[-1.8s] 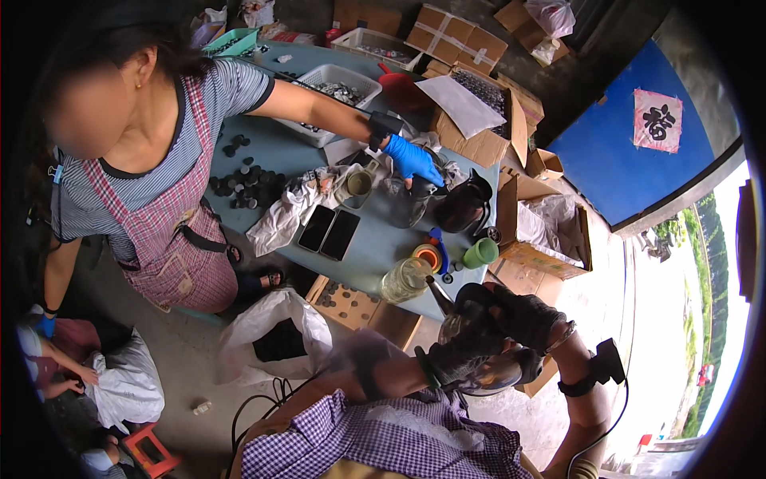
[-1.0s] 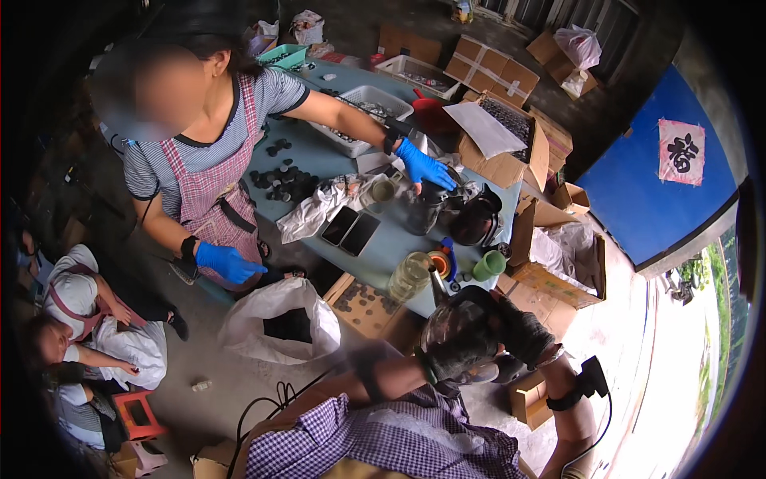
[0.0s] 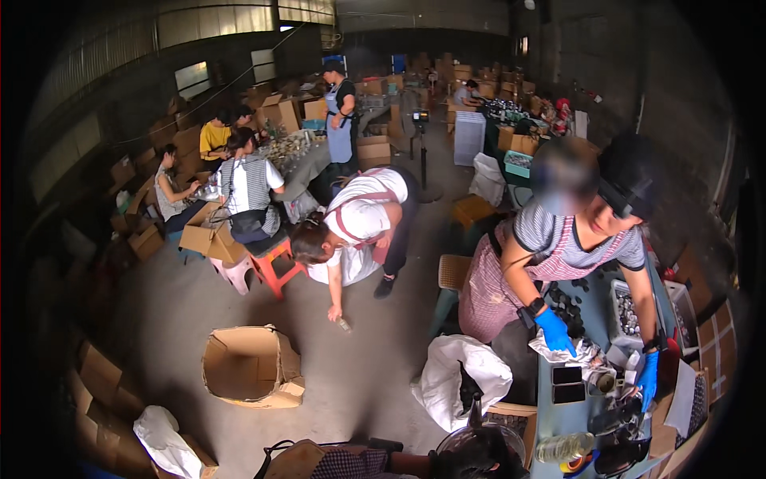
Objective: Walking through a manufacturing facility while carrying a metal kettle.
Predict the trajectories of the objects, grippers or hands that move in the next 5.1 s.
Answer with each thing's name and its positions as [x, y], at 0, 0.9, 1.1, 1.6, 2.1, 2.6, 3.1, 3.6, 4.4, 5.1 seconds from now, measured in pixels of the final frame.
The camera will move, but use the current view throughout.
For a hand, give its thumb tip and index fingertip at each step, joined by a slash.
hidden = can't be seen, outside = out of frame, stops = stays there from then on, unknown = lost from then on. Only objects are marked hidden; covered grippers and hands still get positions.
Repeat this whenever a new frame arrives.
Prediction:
metal kettle with black handle: [479, 450] [444, 420] [475, 441] outside outside [630, 473] [637, 461] [640, 453] [633, 460] [635, 455]
left hand: [483, 473]/[501, 454] [426, 437]/[462, 426] [456, 456]/[487, 448] outside unknown
right hand: [495, 462]/[502, 436] [426, 457]/[455, 440] [445, 475]/[475, 461] outside unknown

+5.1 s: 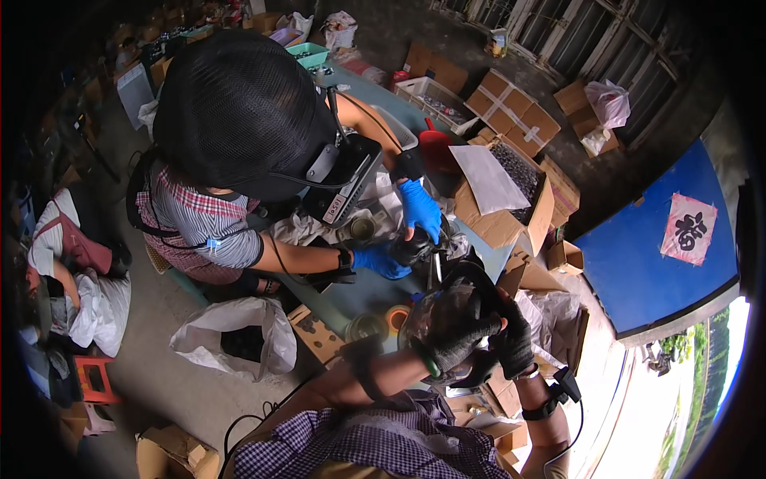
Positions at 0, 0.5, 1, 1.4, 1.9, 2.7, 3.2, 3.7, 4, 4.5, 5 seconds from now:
left hand: [491, 328]/[495, 321] [483, 316]/[487, 310] [484, 309]/[484, 292] [483, 309]/[483, 290] [477, 306]/[479, 283] [470, 282]/[469, 266] [469, 283]/[466, 262] [469, 283]/[470, 261] [469, 283]/[469, 263] [467, 271]/[469, 253] [466, 282]/[468, 263]
right hand: [493, 316]/[498, 291] [489, 309]/[496, 285] [486, 303]/[491, 280] [486, 300]/[490, 281] [482, 294]/[488, 274] [468, 272]/[469, 255] [460, 282]/[469, 251] [462, 279]/[469, 251] [461, 281]/[468, 253] stops

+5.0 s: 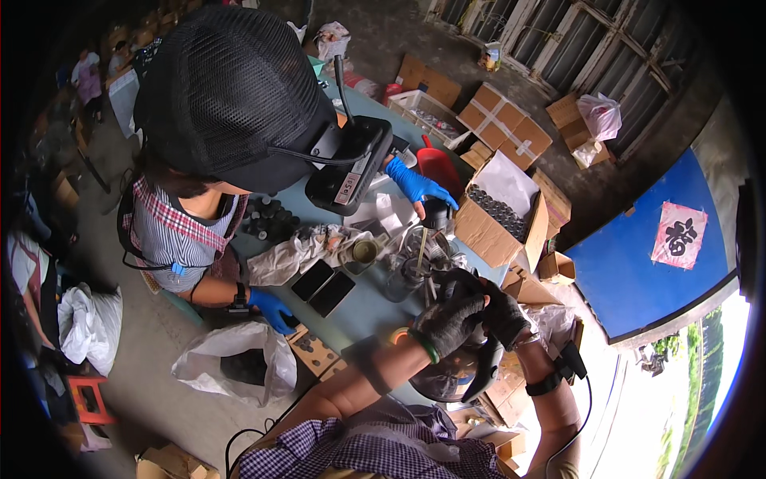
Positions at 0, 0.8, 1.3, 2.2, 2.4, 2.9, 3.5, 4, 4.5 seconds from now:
metal kettle with black handle: [452, 350] [459, 345] [462, 421] outside hidden hidden [33, 234] [64, 173] [99, 124]
left hand: [479, 308]/[480, 289] [498, 337]/[499, 319] [502, 453]/[517, 423] outside/[123, 467] unknown
right hand: [474, 308]/[477, 281] [492, 332]/[503, 311] [510, 434]/[530, 406] outside/[127, 468] [111, 465]/[88, 432] [47, 357]/[41, 339] [29, 233]/[32, 221] [62, 167]/[70, 157] [101, 123]/[108, 115]

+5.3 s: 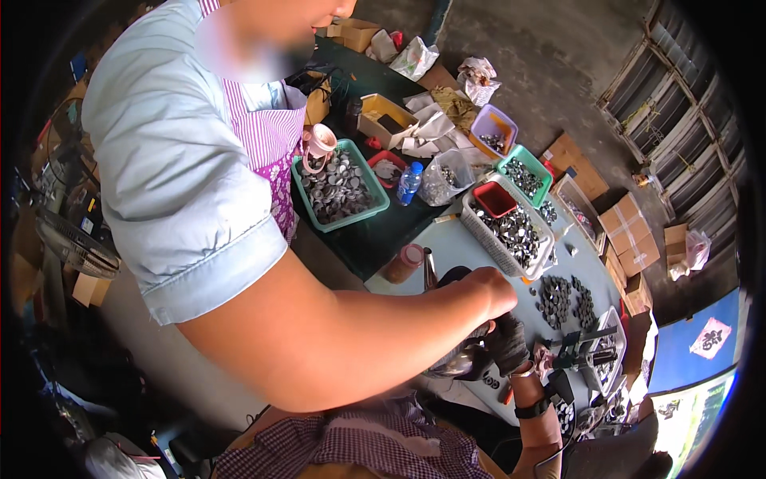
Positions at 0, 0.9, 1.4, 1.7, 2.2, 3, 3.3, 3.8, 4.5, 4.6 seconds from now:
metal kettle with black handle: [461, 344] [464, 317] [463, 305] [468, 301] [474, 305] stops
left hand: [473, 287]/[484, 287] [504, 302]/[502, 293] [500, 286]/[494, 273] [490, 281]/[485, 267] [492, 285]/[490, 271] [492, 284]/[491, 262] [490, 284]/[490, 270] [488, 284]/[493, 269] [484, 274]/[486, 260] [486, 276]/[487, 259]
right hand: [481, 322]/[481, 313] [495, 303]/[495, 287] [491, 284]/[489, 266] [486, 276]/[483, 257] [489, 276]/[483, 258] [491, 276]/[486, 254] [488, 273]/[478, 253] [486, 268]/[472, 244] [487, 270]/[472, 254] [486, 270]/[472, 255]

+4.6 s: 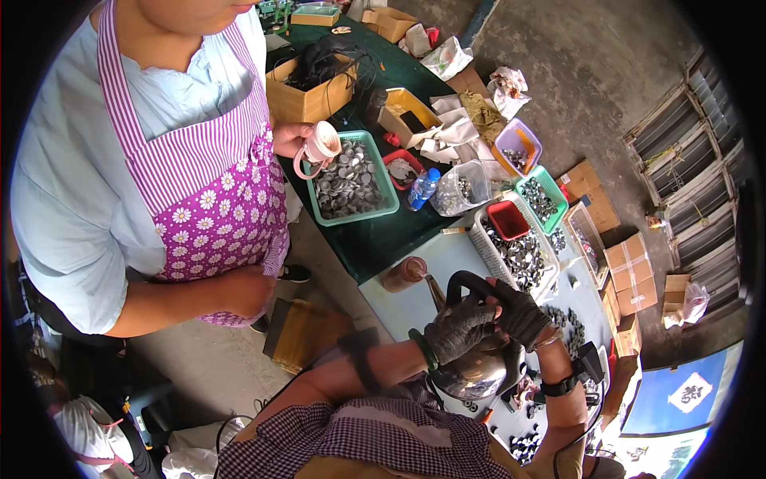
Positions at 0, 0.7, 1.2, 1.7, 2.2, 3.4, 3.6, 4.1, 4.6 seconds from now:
metal kettle with black handle: [473, 346] [467, 346] [462, 344] [467, 351] [433, 375] [184, 457] [151, 437] [106, 361] [93, 275]
left hand: [489, 314]/[494, 295] [483, 316]/[487, 300] [496, 324]/[496, 312] [495, 367]/[502, 344] [451, 403]/[454, 400] outside/[176, 467] [147, 458]/[145, 445] [108, 369]/[117, 355] [89, 278]/[102, 270]
right hand: [491, 310]/[479, 290] [489, 301]/[473, 291] [485, 324]/[486, 300] [502, 341]/[496, 322] [467, 390]/[483, 360] [193, 435]/[184, 405] [159, 417]/[152, 388] [116, 363]/[117, 343] [94, 292]/[83, 273]

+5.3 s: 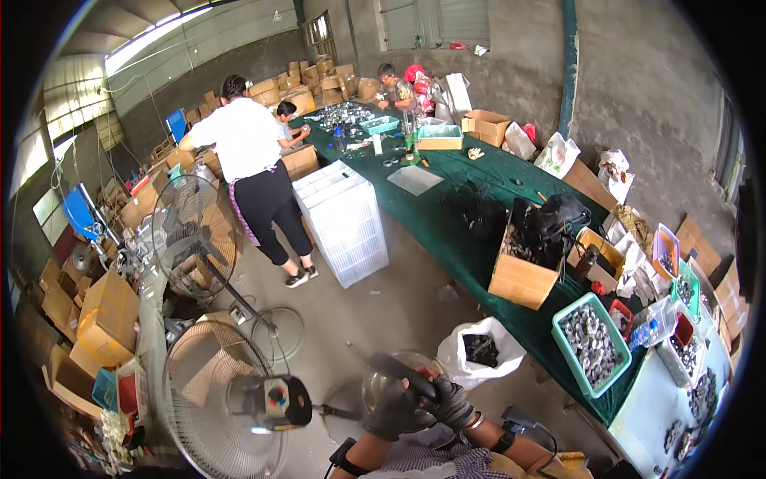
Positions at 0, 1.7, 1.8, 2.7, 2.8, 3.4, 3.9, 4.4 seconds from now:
metal kettle with black handle: [405, 386] [275, 146] [275, 145] [282, 133] [283, 132] [289, 127] [291, 129] [300, 132]
left hand: [417, 388]/[427, 378] [279, 137]/[286, 141] [278, 135]/[286, 141] [282, 127]/[290, 128] [284, 125]/[291, 127] [288, 122]/[292, 123] [290, 123]/[296, 124] [299, 124]/[302, 124]
right hand: [419, 399]/[423, 369] [283, 149]/[285, 142] [283, 147]/[284, 140] [283, 131]/[293, 130] [284, 130]/[294, 130] [290, 127]/[297, 124] [292, 128]/[299, 127] [304, 135]/[310, 136]

